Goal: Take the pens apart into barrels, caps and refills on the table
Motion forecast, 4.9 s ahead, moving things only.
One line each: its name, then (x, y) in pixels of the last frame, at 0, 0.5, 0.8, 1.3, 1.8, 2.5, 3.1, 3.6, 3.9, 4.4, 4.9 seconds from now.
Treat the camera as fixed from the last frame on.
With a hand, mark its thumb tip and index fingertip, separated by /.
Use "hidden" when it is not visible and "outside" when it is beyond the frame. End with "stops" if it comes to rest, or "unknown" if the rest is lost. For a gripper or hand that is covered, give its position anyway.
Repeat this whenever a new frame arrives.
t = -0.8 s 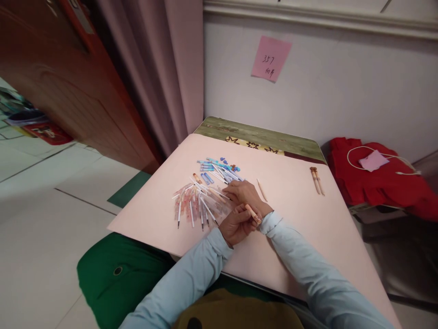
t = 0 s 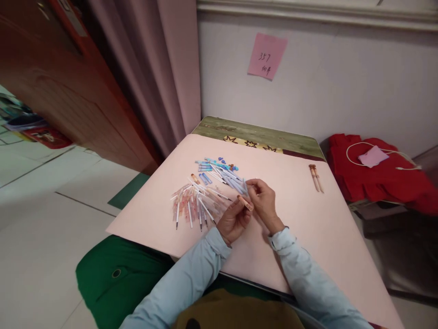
peach pen barrel: (245, 203) (241, 195) (243, 196) (249, 206) (252, 225) (247, 230) (235, 202) (247, 178) (239, 163) (239, 156) (241, 159)
left hand: (244, 201)/(246, 201) (239, 196)/(240, 195) (241, 196)/(242, 195) (251, 204)/(252, 205) (249, 222)/(255, 224) (243, 227)/(249, 230) (234, 197)/(236, 200) (242, 180)/(246, 179) (236, 164)/(239, 162) (240, 155)/(240, 156) (243, 158)/(242, 160)
right hand: (249, 186)/(246, 184) (258, 202)/(259, 199) (262, 203)/(262, 200) (251, 208)/(249, 207) (236, 188)/(233, 189) (215, 182)/(213, 185) (221, 175)/(219, 175) (279, 179)/(278, 178) (274, 162)/(272, 163) (260, 158)/(258, 158) (258, 159)/(256, 160)

